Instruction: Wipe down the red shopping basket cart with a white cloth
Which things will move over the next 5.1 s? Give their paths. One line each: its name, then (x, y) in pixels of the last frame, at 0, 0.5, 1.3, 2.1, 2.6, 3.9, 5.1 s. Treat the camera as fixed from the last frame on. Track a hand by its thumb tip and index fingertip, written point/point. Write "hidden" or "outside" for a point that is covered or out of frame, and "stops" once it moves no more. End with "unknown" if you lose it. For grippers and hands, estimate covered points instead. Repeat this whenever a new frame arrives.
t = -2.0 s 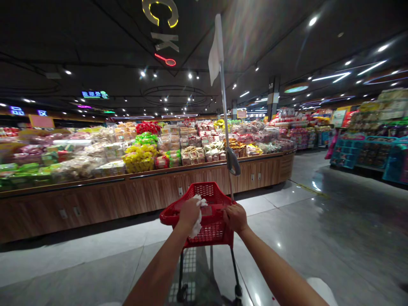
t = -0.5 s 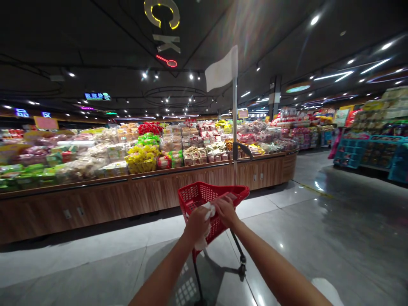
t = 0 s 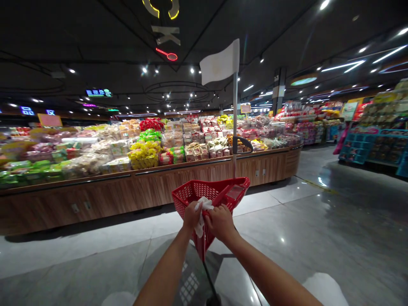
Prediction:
red shopping cart with flag: (207, 211) (208, 216) (213, 222) (214, 222) (215, 211) (220, 214) (195, 219)
white cloth: (201, 212) (202, 221) (229, 231) (206, 238) (197, 246) hidden (204, 251)
left hand: (200, 203)/(202, 207) (202, 213)/(205, 213) (229, 223)/(231, 215) (205, 232)/(210, 223) (194, 251)/(200, 239) unknown
right hand: (206, 215)/(208, 215) (228, 217)/(230, 226) (234, 219)/(233, 216) (236, 221)/(235, 217) (221, 233)/(215, 226) (231, 249)/(230, 252) (215, 252)/(208, 237)

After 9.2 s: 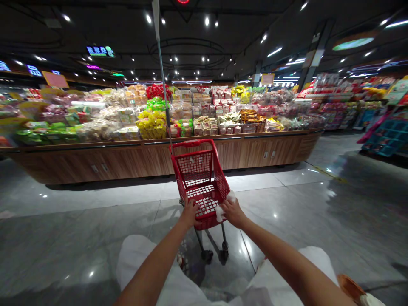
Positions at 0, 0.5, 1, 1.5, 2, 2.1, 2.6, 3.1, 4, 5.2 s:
red shopping cart with flag: (201, 184) (203, 184) (206, 180) (203, 183) (205, 182) (207, 181) (209, 179) (210, 180) (211, 185) (218, 193)
white cloth: (224, 208) (216, 214) (227, 206) (231, 208) (227, 209) (232, 207) (241, 206) (235, 214) (226, 217) (250, 223)
left hand: (200, 225)/(200, 209) (203, 224)/(204, 207) (205, 210)/(211, 197) (215, 222)/(214, 207) (207, 217)/(215, 202) (199, 206)/(206, 193) (199, 197)/(207, 188) (204, 199)/(210, 189) (212, 209)/(220, 196) (203, 191)/(203, 191)
right hand: (222, 213)/(220, 207) (214, 218)/(208, 213) (212, 219)/(211, 208) (232, 209)/(229, 204) (222, 216)/(219, 212) (228, 214)/(226, 210) (222, 215)/(219, 202) (233, 213)/(228, 206) (228, 208)/(225, 202) (252, 214)/(249, 210)

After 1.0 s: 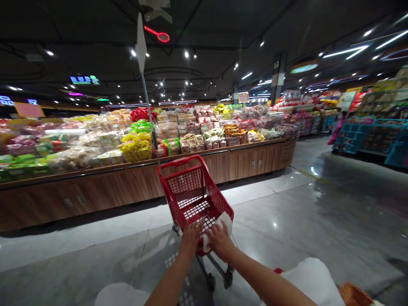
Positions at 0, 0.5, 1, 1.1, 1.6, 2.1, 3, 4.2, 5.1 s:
red shopping cart with flag: (196, 202) (193, 205) (195, 204) (197, 203) (198, 201) (199, 201) (200, 207) (209, 215) (210, 219)
white cloth: (220, 228) (225, 230) (220, 231) (225, 228) (234, 226) (230, 236) (220, 242) (246, 244) (245, 237)
left hand: (198, 237)/(203, 220) (209, 250)/(207, 232) (200, 246)/(207, 225) (191, 233)/(198, 216) (190, 223)/(198, 211) (195, 224)/(201, 211) (204, 235)/(212, 217) (193, 214)/(193, 215) (201, 219)/(199, 219)
right hand: (206, 247)/(204, 233) (226, 231)/(222, 225) (216, 241)/(213, 236) (222, 237)/(219, 233) (216, 240)/(212, 225) (228, 235)/(222, 228) (222, 231)/(217, 223) (247, 233)/(243, 229) (245, 233)/(243, 222)

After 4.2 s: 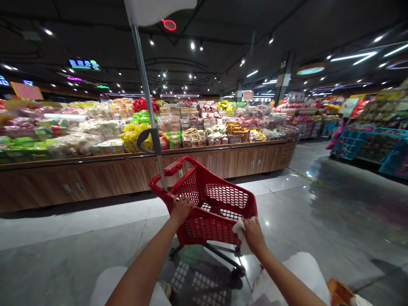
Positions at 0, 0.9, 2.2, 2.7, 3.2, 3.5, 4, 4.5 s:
red shopping cart with flag: (209, 207) (210, 209) (209, 209) (212, 208) (219, 210) (222, 210) (223, 213) (226, 209)
white cloth: (242, 235) (242, 228) (231, 232) (207, 222) (231, 228) (192, 220) (213, 224) (189, 217)
left hand: (194, 205)/(193, 205) (201, 210)/(199, 209) (194, 210)/(196, 212) (199, 209)/(200, 210) (161, 189)/(163, 183) (172, 191)/(177, 190) (172, 190)/(178, 190) (178, 189)/(182, 190)
right hand: (244, 226)/(240, 222) (243, 225)/(241, 215) (234, 225)/(227, 218) (207, 215)/(205, 210) (234, 223)/(227, 215) (194, 214)/(190, 203) (216, 217)/(209, 207) (188, 207)/(188, 194)

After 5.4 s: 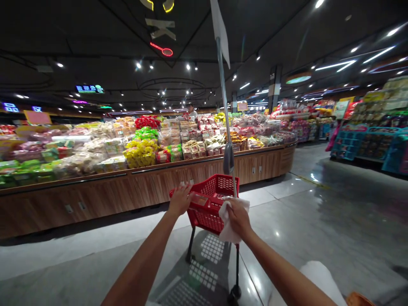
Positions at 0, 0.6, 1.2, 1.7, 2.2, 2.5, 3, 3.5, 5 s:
red shopping cart with flag: (211, 206) (209, 210) (201, 209) (200, 209) (199, 207) (201, 208) (199, 208) (200, 206) (204, 207)
white cloth: (229, 220) (228, 218) (226, 213) (226, 210) (211, 209) (232, 205) (216, 211) (210, 205) (236, 203)
left hand: (193, 193)/(194, 187) (198, 201)/(200, 199) (195, 201)/(193, 206) (192, 202)/(191, 205) (194, 200)/(195, 198) (194, 201)/(197, 197) (189, 204)/(188, 206) (194, 204)/(191, 210) (205, 207)/(204, 214)
right hand: (229, 205)/(223, 202) (224, 208)/(224, 197) (220, 202)/(213, 197) (219, 200)/(216, 198) (202, 203)/(200, 196) (225, 196)/(222, 192) (209, 198)/(208, 195) (204, 200)/(202, 194) (228, 196)/(223, 191)

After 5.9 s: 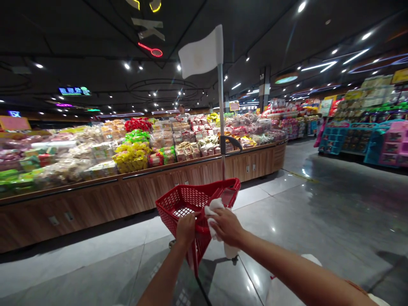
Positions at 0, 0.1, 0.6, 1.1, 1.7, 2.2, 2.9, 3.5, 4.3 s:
red shopping cart with flag: (196, 216) (196, 215) (197, 218) (203, 220) (214, 219) (210, 221) stops
white cloth: (215, 221) (217, 220) (225, 222) (230, 214) (227, 223) (261, 208) (222, 234) (227, 226) (205, 242)
left hand: (193, 218)/(200, 214) (194, 218)/(201, 216) (208, 214)/(212, 210) (207, 222)/(207, 215) (200, 237)/(198, 232) (193, 241)/(193, 235) (188, 242)/(190, 234) (191, 240)/(192, 231) (188, 244)/(191, 235)
right hand: (210, 221)/(205, 215) (213, 224)/(207, 218) (219, 229)/(214, 221) (223, 218)/(218, 211) (223, 227)/(216, 220) (257, 211)/(247, 206) (216, 226)/(210, 224) (216, 216)/(218, 212) (198, 232)/(201, 231)

